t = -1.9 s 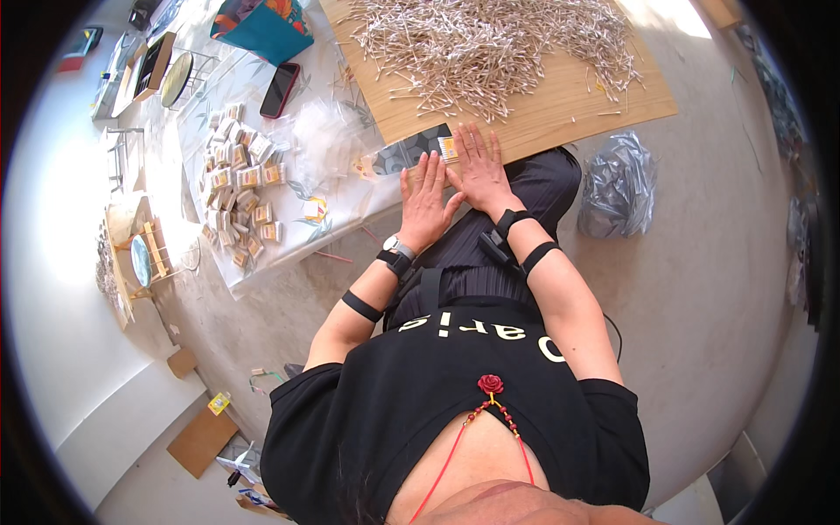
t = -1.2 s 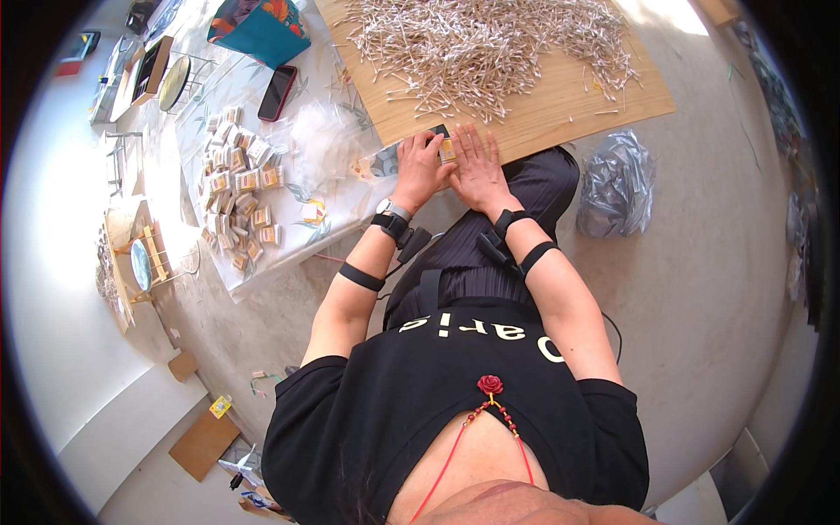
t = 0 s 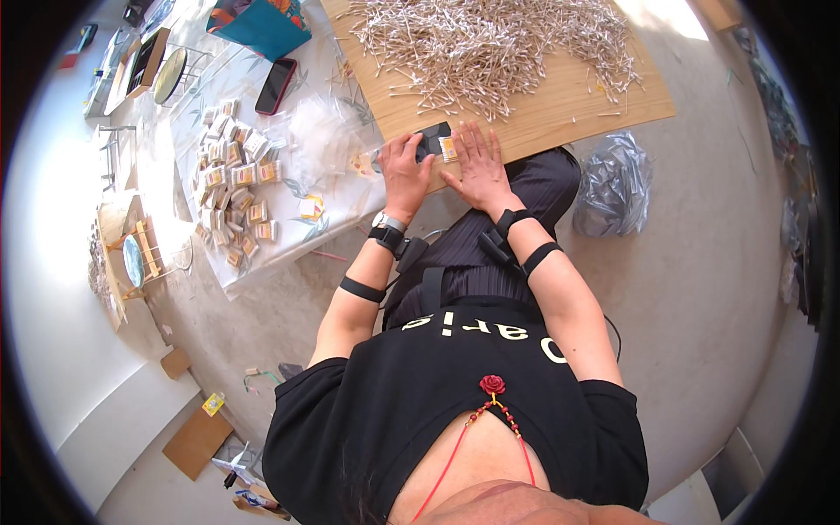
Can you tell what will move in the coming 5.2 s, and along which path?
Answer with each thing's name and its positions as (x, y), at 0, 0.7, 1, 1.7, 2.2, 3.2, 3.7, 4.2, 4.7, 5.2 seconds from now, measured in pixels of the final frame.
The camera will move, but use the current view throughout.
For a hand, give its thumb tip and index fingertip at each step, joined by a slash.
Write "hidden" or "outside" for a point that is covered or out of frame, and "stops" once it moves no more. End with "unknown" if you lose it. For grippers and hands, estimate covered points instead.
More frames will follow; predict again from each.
small clear cotton swab packet with yellow label: hidden (417, 145) (415, 144) (409, 146) (407, 146) (402, 147) (407, 149) (406, 149) stops
left hand: (430, 158)/(420, 135) (410, 160)/(399, 158) (411, 153)/(398, 154) (401, 150)/(393, 155) (403, 148)/(395, 156) (400, 148)/(394, 155) (401, 150)/(391, 156) (400, 148)/(394, 155) (401, 151)/(394, 155) (387, 147)/(384, 150)

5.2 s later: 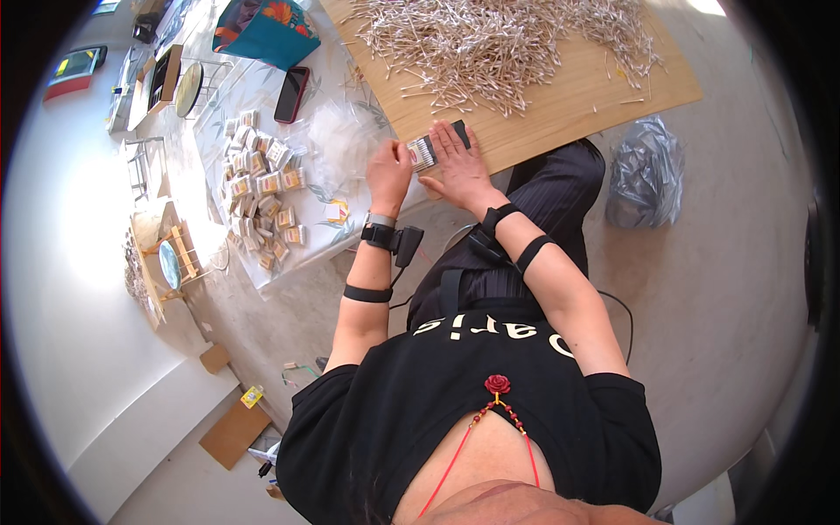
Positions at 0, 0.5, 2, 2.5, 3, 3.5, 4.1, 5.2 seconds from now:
left hand: (404, 149)/(402, 152) (376, 168)/(393, 155) (389, 171)/(376, 161) (445, 111)/(448, 99) (468, 120)/(468, 116) (484, 131)/(481, 128) (462, 129)/(462, 114) (474, 104)/(473, 100)
right hand: (422, 179)/(433, 130) (426, 179)/(434, 131) (501, 126)/(509, 108) (498, 122)/(504, 113) (506, 118)/(512, 111) (514, 118)/(518, 113) (501, 143)/(505, 124) (497, 141)/(507, 120)

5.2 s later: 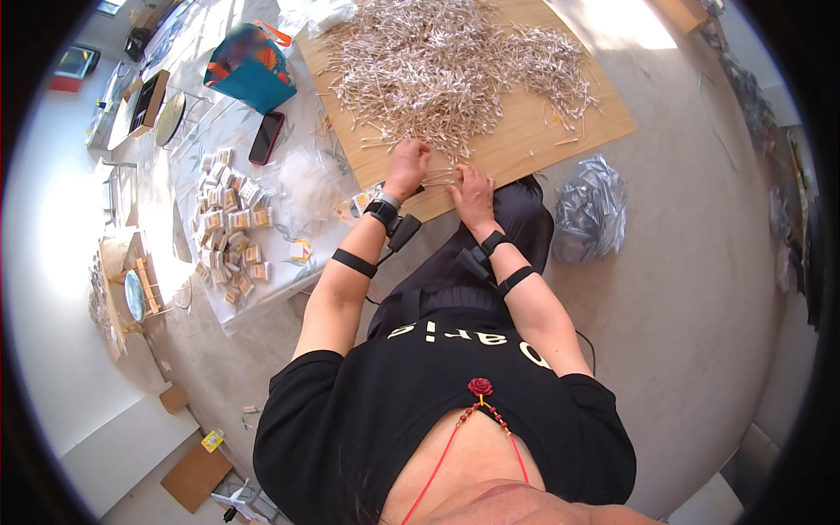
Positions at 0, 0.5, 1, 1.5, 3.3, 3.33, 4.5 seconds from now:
left hand: (428, 155)/(427, 151) (432, 183)/(439, 179) (410, 166)/(412, 163) (414, 154)/(416, 149) (415, 135)/(417, 130) (416, 137)/(418, 131) (442, 156)/(431, 159)
right hand: (447, 188)/(456, 168) (450, 180)/(452, 167) (449, 167)/(452, 162) (450, 175)/(452, 172) (446, 178)/(448, 174) (446, 177)/(448, 174) (463, 168)/(468, 162)

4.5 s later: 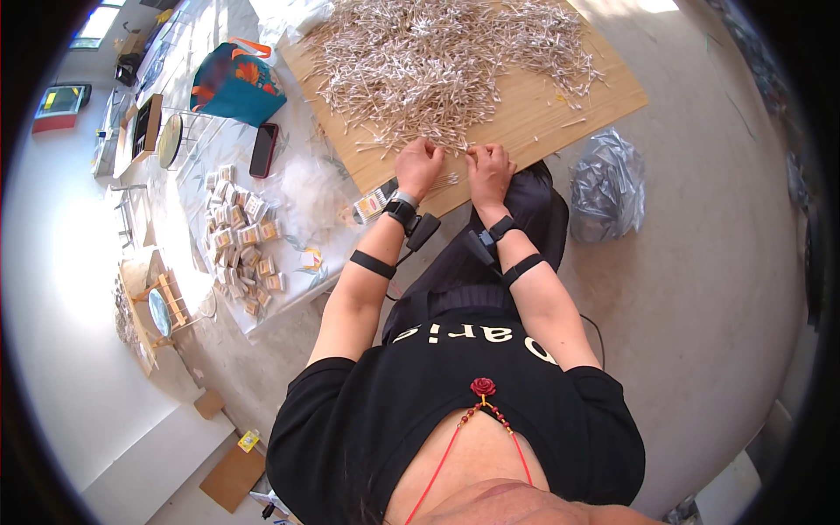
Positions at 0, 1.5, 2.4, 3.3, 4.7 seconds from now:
left hand: (443, 148)/(432, 152) (426, 172)/(424, 170) (418, 150)/(415, 147) (434, 173)/(429, 170) (409, 168)/(404, 166)
right hand: (466, 159)/(471, 152) (460, 162)/(461, 155) (457, 164)/(459, 158) (453, 170)/(456, 165) (458, 155)/(461, 150)

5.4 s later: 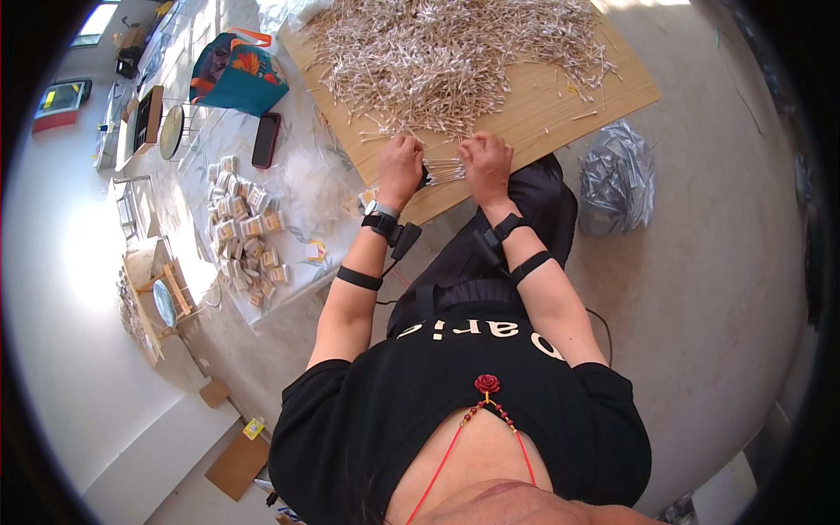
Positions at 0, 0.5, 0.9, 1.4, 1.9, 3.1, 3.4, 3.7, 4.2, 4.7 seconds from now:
right hand: (459, 152)/(464, 146) (472, 145)/(478, 140) (488, 136)/(495, 135) (506, 131)/(510, 133) (458, 153)/(459, 146) (503, 132)/(506, 125) (461, 151)/(460, 146) (450, 150)/(449, 146) (477, 142)/(470, 138) (456, 190)/(471, 146)

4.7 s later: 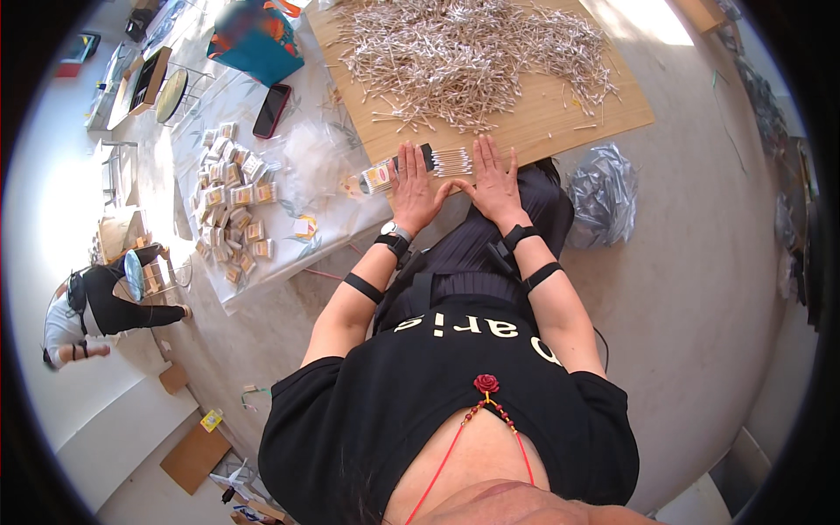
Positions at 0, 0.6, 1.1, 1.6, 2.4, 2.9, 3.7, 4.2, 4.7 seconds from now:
left hand: (449, 183)/(417, 147) (449, 180)/(423, 147) (447, 180)/(422, 148) (446, 179)/(423, 146) (453, 181)/(445, 148) unknown
right hand: (456, 181)/(476, 142) (450, 176)/(467, 140) (450, 176)/(467, 142) (454, 174)/(470, 141) (479, 184)/(473, 170) (480, 184)/(472, 171) (482, 182)/(475, 166) (483, 179)/(476, 161) (482, 179)/(475, 158)

